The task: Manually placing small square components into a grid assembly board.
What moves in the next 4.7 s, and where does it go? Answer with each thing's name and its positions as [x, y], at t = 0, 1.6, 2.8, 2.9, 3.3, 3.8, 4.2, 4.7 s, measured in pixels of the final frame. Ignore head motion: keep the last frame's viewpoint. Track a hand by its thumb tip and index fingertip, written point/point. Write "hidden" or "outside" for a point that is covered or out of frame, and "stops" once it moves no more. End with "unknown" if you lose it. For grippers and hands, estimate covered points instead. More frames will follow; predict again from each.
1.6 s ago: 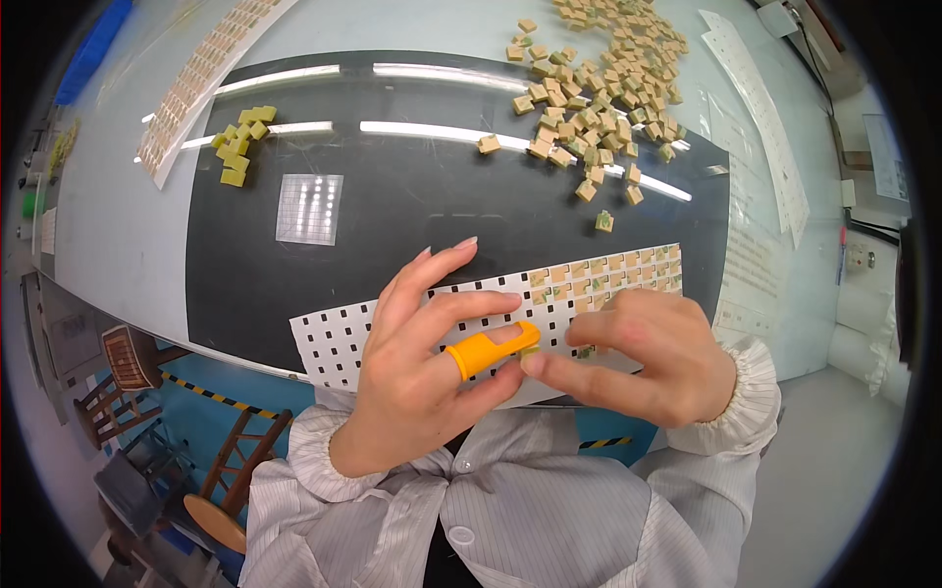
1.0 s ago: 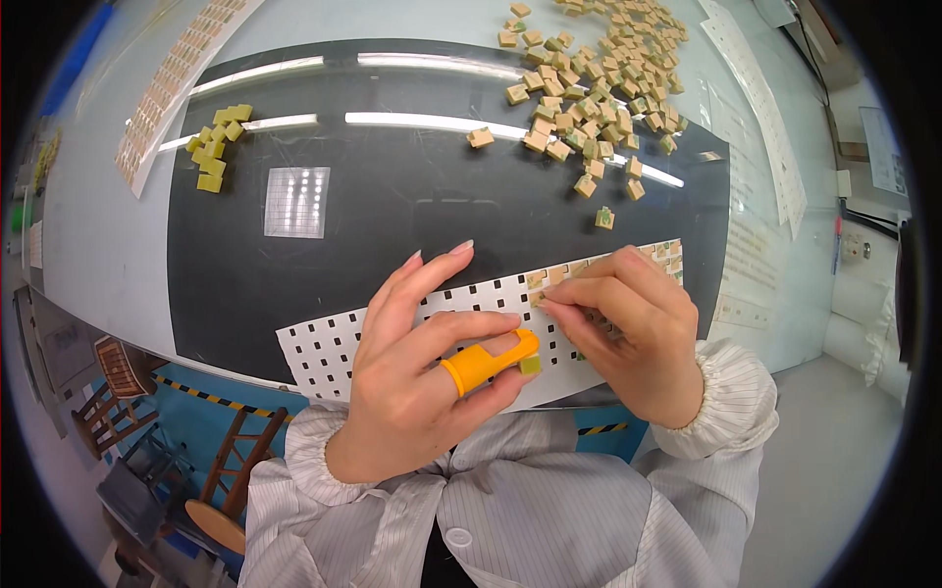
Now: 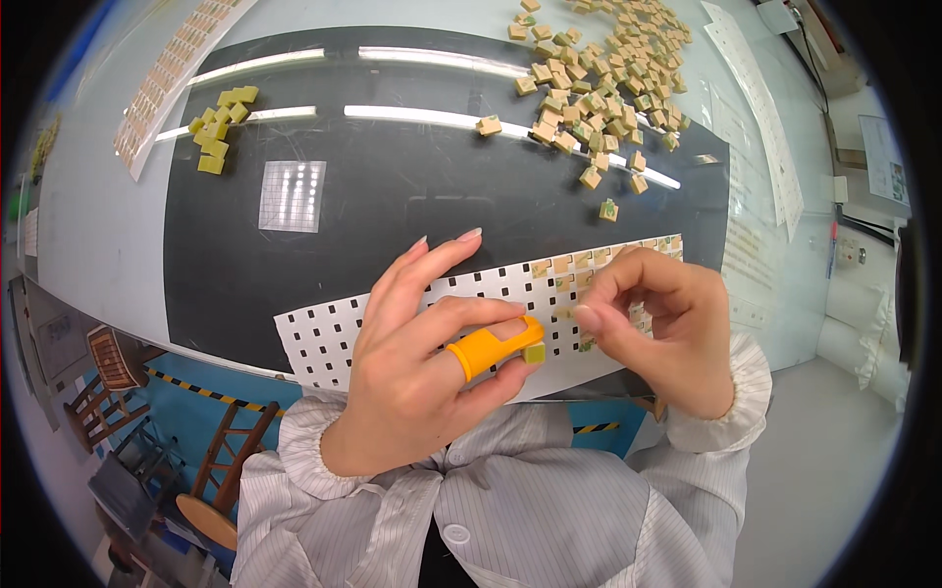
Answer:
right hand: [577, 323]/[590, 312] [553, 355]/[558, 351] [549, 375]/[560, 342] [543, 373]/[561, 344] [545, 346]/[566, 324] [560, 279]/[560, 262] [557, 273]/[572, 270] [558, 354]/[563, 355]

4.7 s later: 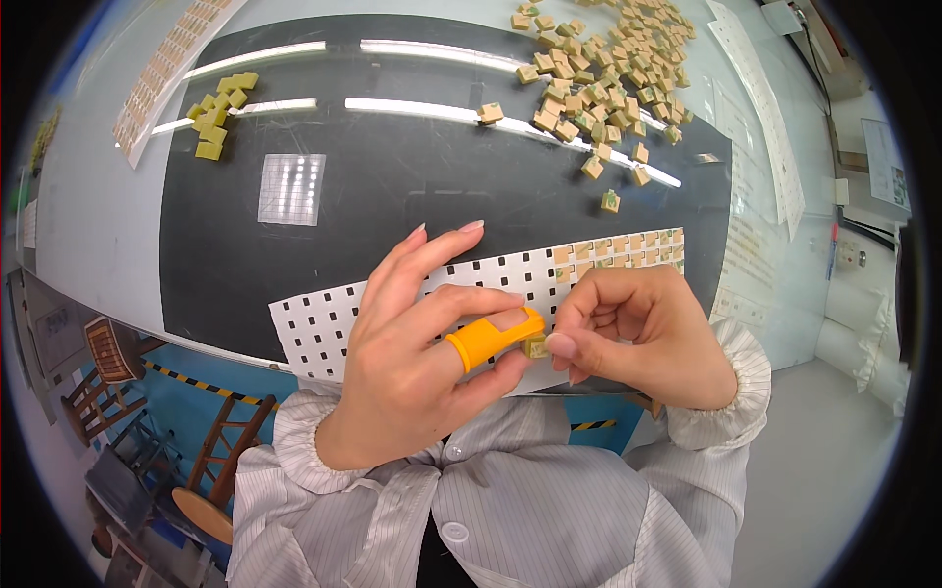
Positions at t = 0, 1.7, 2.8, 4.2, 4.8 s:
right hand: [556, 347]/[561, 348] [552, 339]/[555, 339] [547, 353]/[562, 354] [578, 264]/[587, 255] [555, 344]/[564, 345]

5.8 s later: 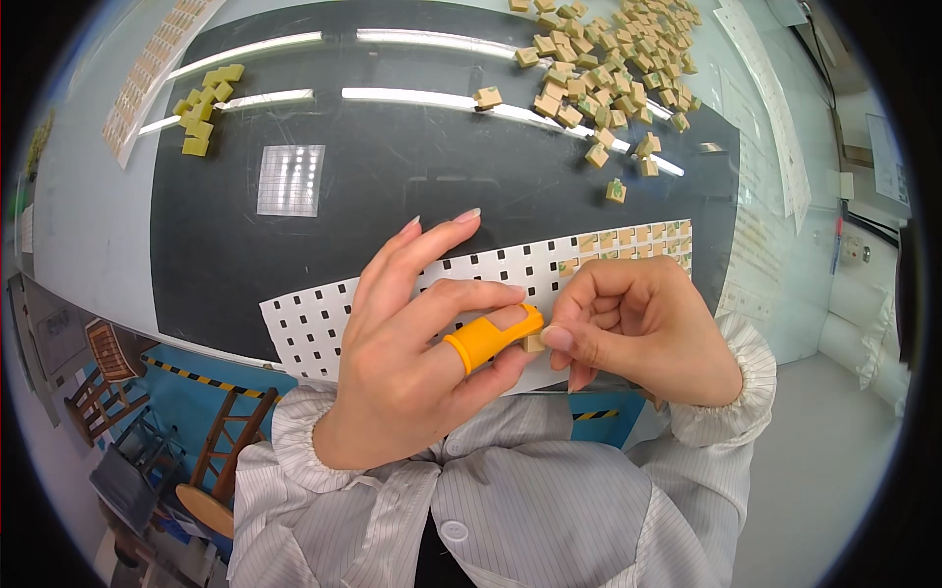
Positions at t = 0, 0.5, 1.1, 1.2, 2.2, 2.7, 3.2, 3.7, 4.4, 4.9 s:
right hand: [551, 338]/[559, 342] [543, 348]/[561, 340] [543, 351]/[554, 328] [547, 353]/[561, 341] [585, 279]/[588, 265] [582, 279]/[590, 268] [578, 276]/[593, 269] [553, 342]/[559, 346] [549, 337]/[553, 342] unknown

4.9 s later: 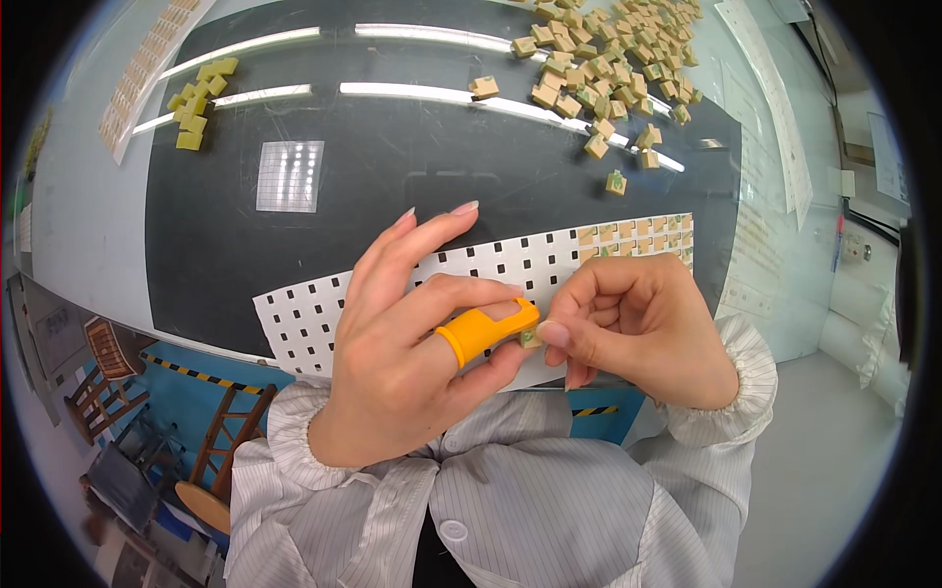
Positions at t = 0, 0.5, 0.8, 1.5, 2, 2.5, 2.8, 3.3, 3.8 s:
white perforated sticker sheet: [486, 297] [486, 297] [484, 296] [465, 314] [456, 314] [436, 314] stops
small yellow-green cube: [530, 337] [527, 334] [523, 332] [444, 352] [500, 304] [506, 310] [507, 309] [507, 310] hidden
left hand: [495, 345]/[506, 318] [492, 343]/[507, 315] [489, 339]/[501, 314] [416, 359]/[420, 336] [464, 315]/[474, 280] [476, 326]/[478, 291] stops

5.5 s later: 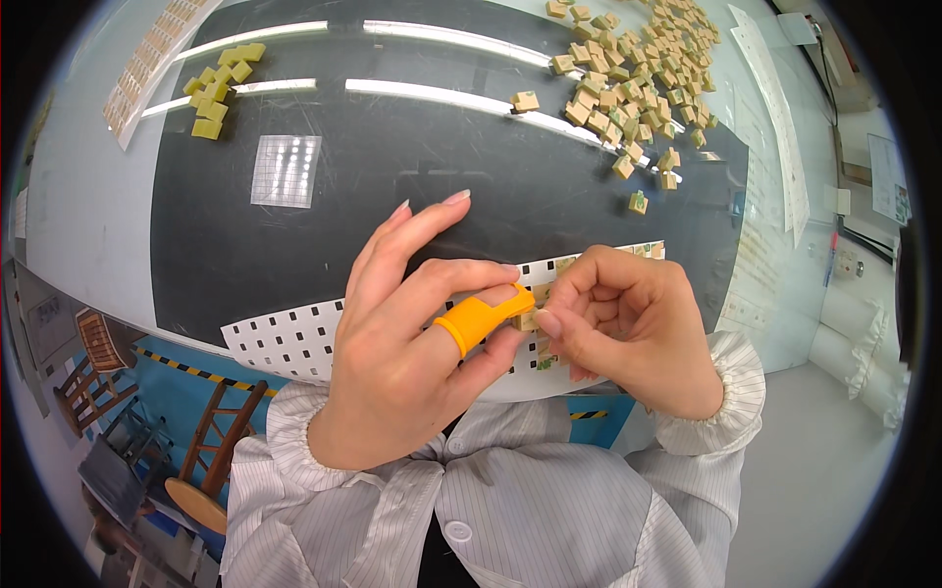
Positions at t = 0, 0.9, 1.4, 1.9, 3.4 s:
right hand: [539, 326]/[551, 316] [543, 313]/[553, 306] [580, 276]/[588, 262] [581, 275]/[591, 265] unknown

